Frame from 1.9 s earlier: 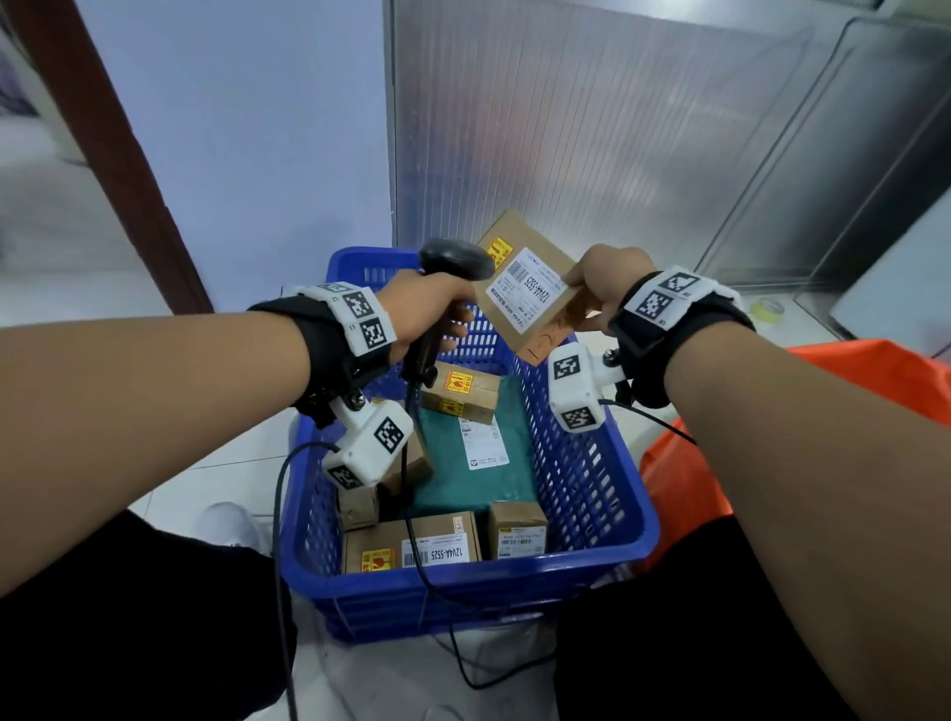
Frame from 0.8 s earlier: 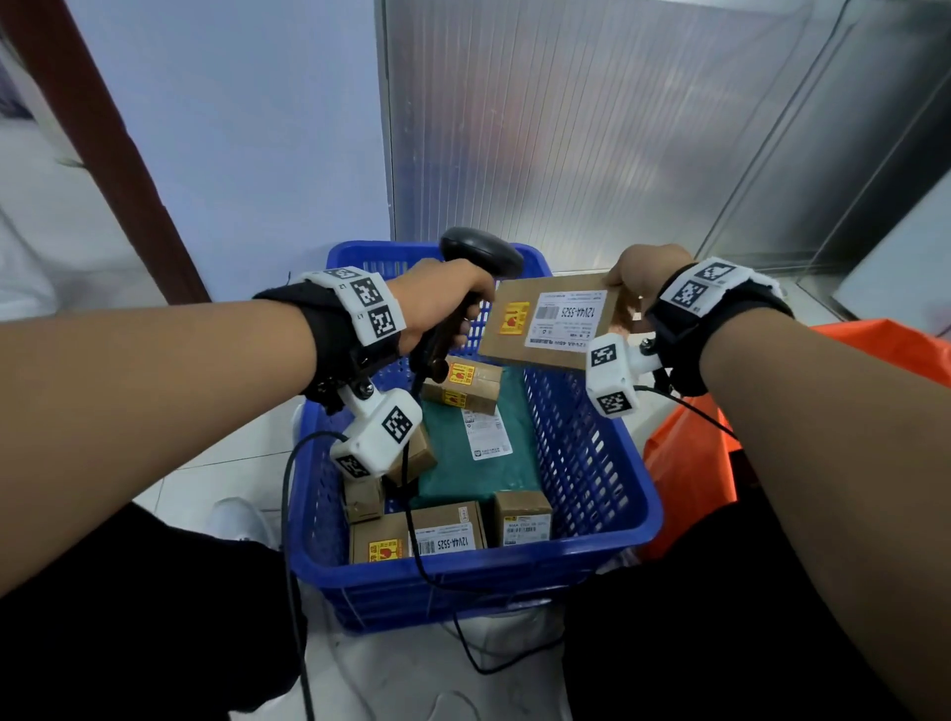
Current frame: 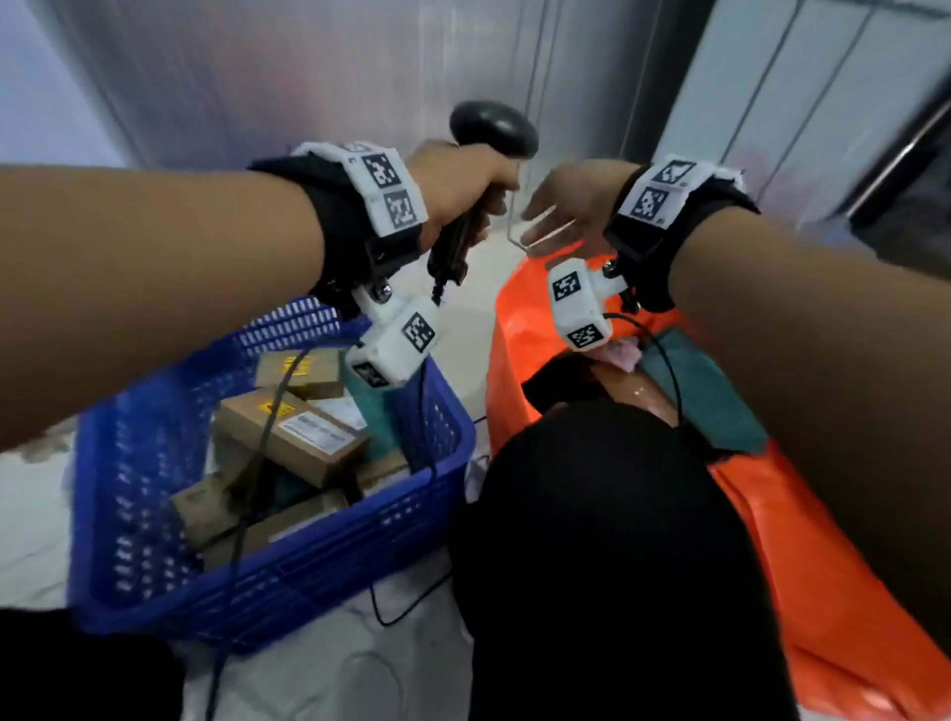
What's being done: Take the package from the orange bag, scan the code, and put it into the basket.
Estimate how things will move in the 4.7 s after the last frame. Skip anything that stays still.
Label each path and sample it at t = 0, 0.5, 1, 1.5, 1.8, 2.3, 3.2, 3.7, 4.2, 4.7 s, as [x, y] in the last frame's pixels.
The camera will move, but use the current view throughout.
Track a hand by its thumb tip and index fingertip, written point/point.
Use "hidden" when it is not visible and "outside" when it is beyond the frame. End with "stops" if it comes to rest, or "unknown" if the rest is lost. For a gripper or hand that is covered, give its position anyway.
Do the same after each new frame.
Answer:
black barcode scanner: [487, 143] [624, 291] [631, 337] [611, 164] [381, 30] [24, 229] [40, 248] [82, 241] [91, 227] [75, 223]
small cardboard box with handwriting: hidden [587, 418] [575, 429] [598, 313] [470, 234] [153, 294] [164, 223] [214, 214] [293, 200] [336, 210]
left hand: [510, 187]/[502, 197] [625, 317]/[621, 322] [640, 360]/[632, 354] [626, 204]/[610, 211] [417, 78]/[404, 96] [89, 259]/[90, 272] [82, 225]/[112, 257] [127, 243]/[152, 261] [144, 238]/[141, 277] [133, 229]/[135, 271]
right hand: [526, 215]/[523, 223] [591, 392]/[604, 391] [583, 454]/[597, 449] [608, 289]/[610, 263] [468, 208]/[503, 206] [96, 265]/[153, 270] [175, 255]/[161, 266] [194, 263]/[215, 258] [264, 251]/[293, 239] [312, 255]/[327, 237]

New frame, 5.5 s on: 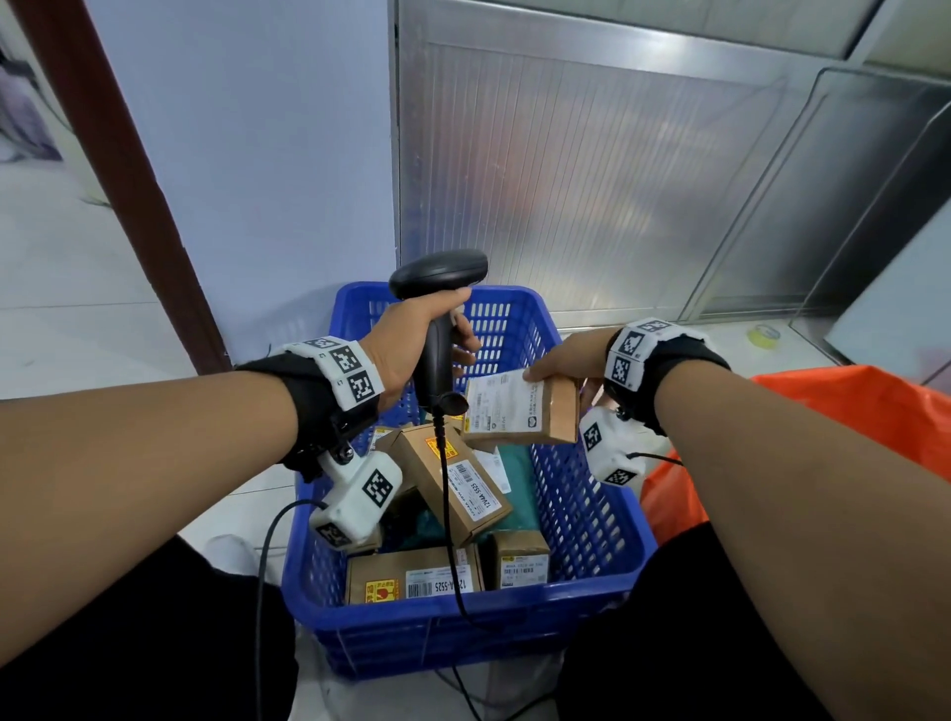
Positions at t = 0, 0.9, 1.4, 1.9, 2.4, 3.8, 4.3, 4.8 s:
black barcode scanner: [437, 288] [667, 268] [854, 441] [827, 497] [912, 319] [374, 280] [412, 297] [416, 296]
small cardboard box with handwriting: [519, 407] [529, 470] stops
small cardboard box with large white label: [937, 686] [937, 686] [937, 686] [921, 656] outside [466, 286] [505, 304] [519, 309]
left hand: [468, 292]/[472, 331] [711, 274]/[680, 325] [889, 464]/[855, 478] [853, 522]/[832, 532] outside/[917, 363] [411, 281]/[405, 310] [445, 305]/[435, 336] [446, 308]/[439, 339]

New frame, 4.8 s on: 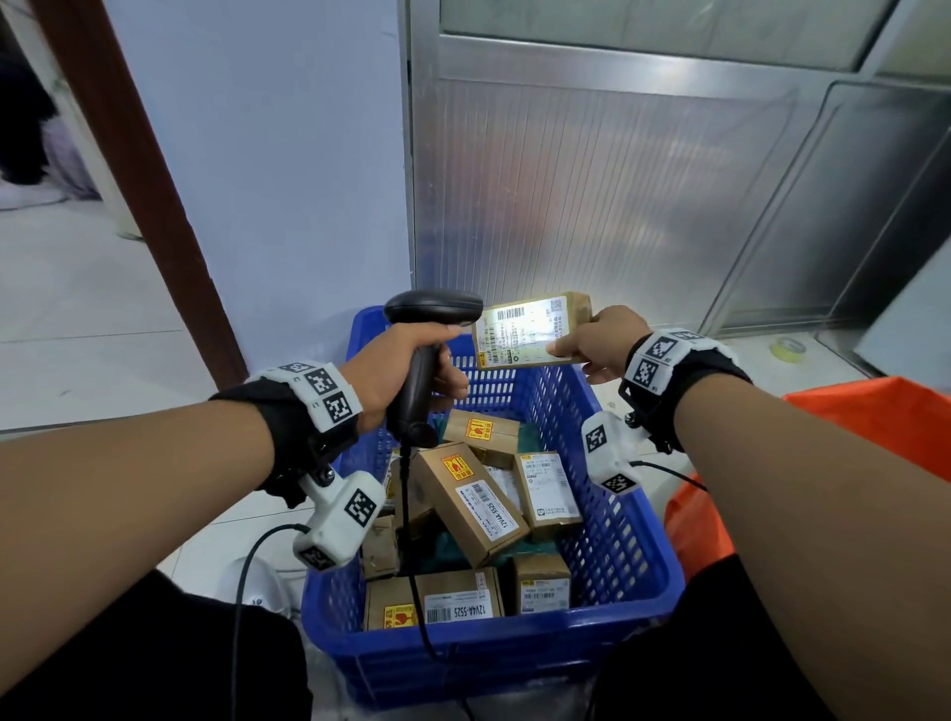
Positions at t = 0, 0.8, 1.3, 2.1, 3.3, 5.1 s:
black barcode scanner: [429, 321] [419, 317] [422, 320] [439, 326] [876, 538] [814, 194]
small cardboard box with large white label: [530, 332] [530, 335] [531, 336] [527, 531] stops
larger cardboard box with yellow-red sticker on label: hidden hidden hidden hidden [870, 592] [913, 359]
left hand: [459, 332]/[452, 363] [449, 322]/[441, 358] [451, 326]/[442, 360] [474, 329]/[464, 360] [906, 564]/[883, 578] [860, 226]/[833, 250]
right hand: [551, 351]/[573, 346] [548, 352]/[570, 349] [550, 353]/[569, 351] [527, 359]/[555, 365] [861, 634]/[916, 609] [923, 349]/[920, 366]

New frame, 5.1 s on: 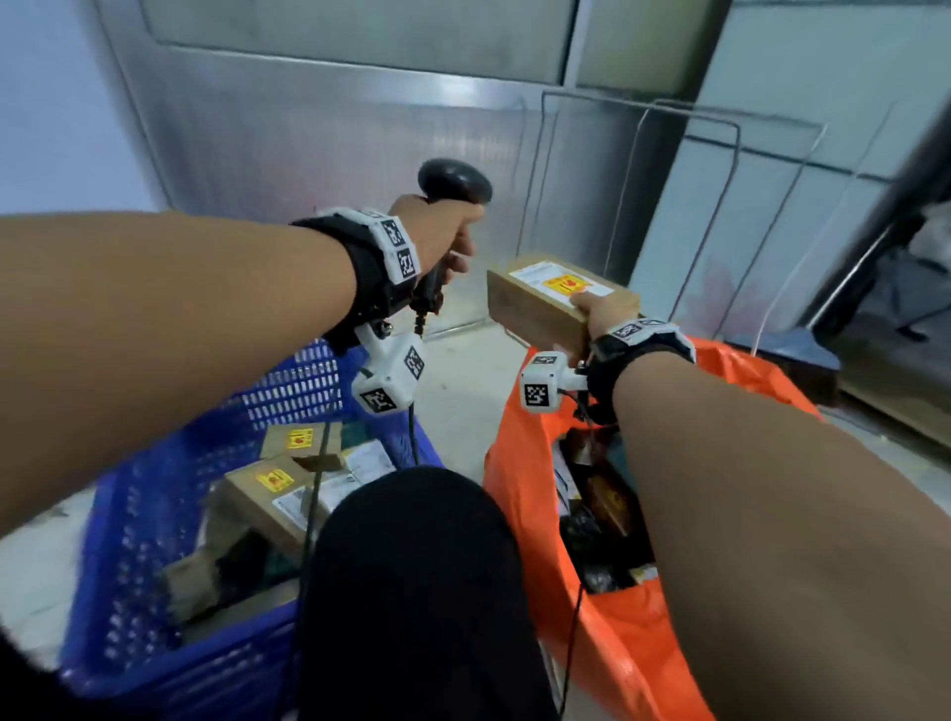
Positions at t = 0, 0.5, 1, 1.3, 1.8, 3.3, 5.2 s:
black barcode scanner: [450, 190] [128, 270] [168, 321] [173, 323] [172, 324] [215, 356] hidden
larger cardboard box with yellow-red sticker on label: [556, 302] [261, 321] [283, 337] [292, 328] [301, 329] [223, 574] [223, 574]
left hand: [488, 211]/[474, 230] [176, 278]/[170, 302] [201, 325]/[208, 349] [205, 330]/[204, 354] [206, 329]/[193, 356] [242, 371]/[237, 386] unknown
right hand: [567, 294]/[581, 306] [269, 322]/[293, 329] [290, 347]/[318, 348] [303, 338]/[331, 336] [315, 338]/[344, 334] [328, 344]/[357, 355] unknown

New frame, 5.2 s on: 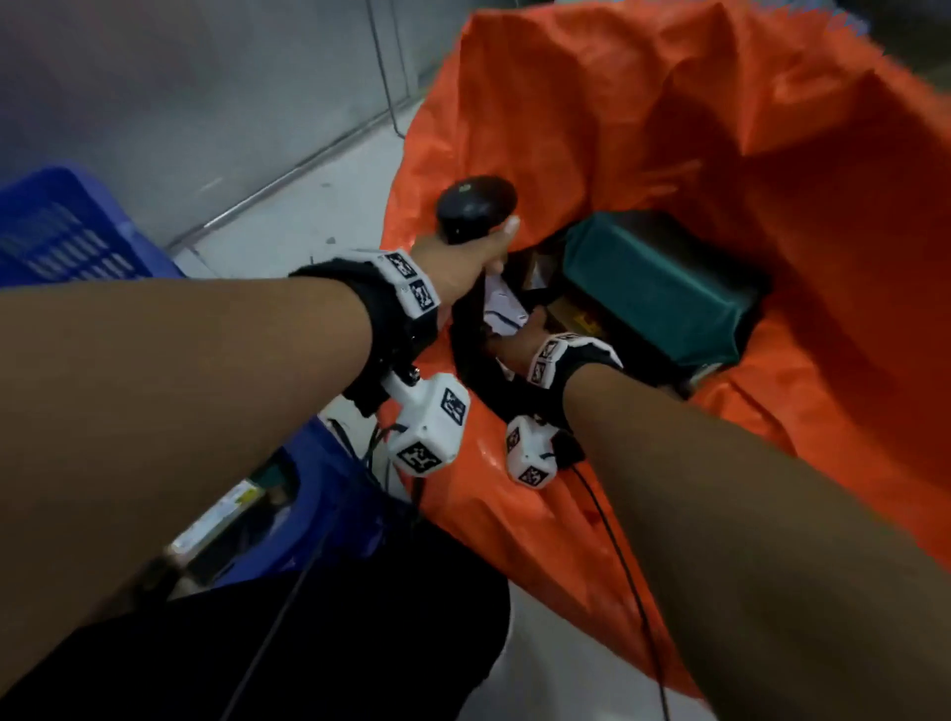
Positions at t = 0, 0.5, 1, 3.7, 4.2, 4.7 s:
black barcode scanner: hidden [431, 218] outside hidden hidden hidden

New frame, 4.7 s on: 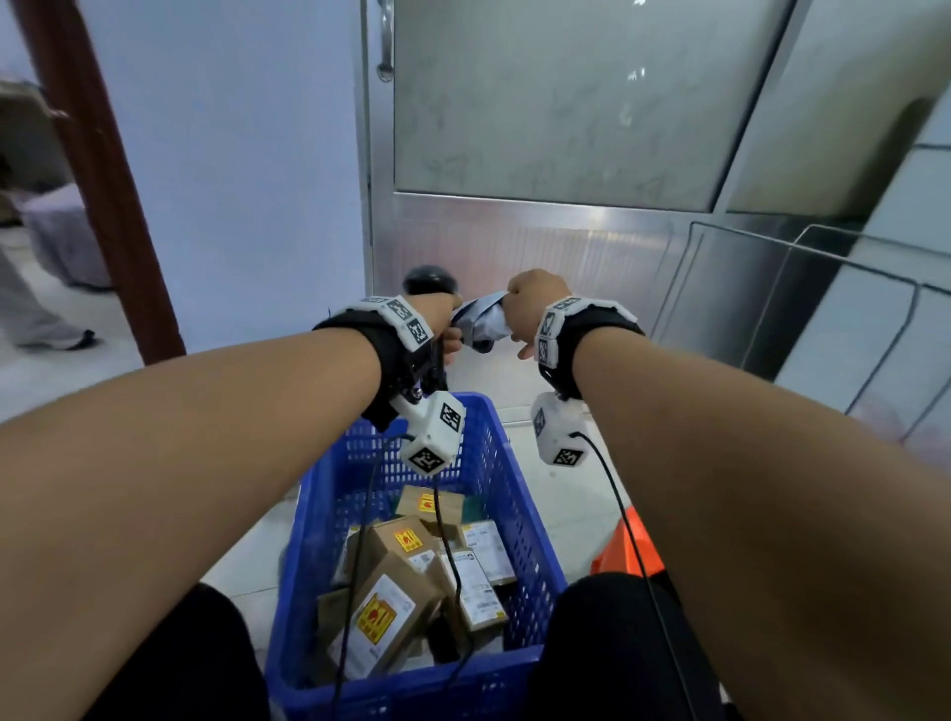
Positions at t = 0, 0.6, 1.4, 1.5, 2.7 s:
black barcode scanner: [429, 284] [358, 368] [396, 411] [408, 409] [399, 406]
long white plastic mailer: [481, 318] [405, 382] [429, 425] [437, 420] [458, 390]
left hand: [457, 303]/[456, 325] [407, 381]/[389, 393] [423, 440]/[413, 431] [428, 444]/[424, 434] [417, 427]/[414, 432]
right hand: [506, 302]/[504, 301] [423, 417]/[426, 420] [452, 429]/[449, 429] [446, 415]/[446, 415] [481, 432]/[482, 428]

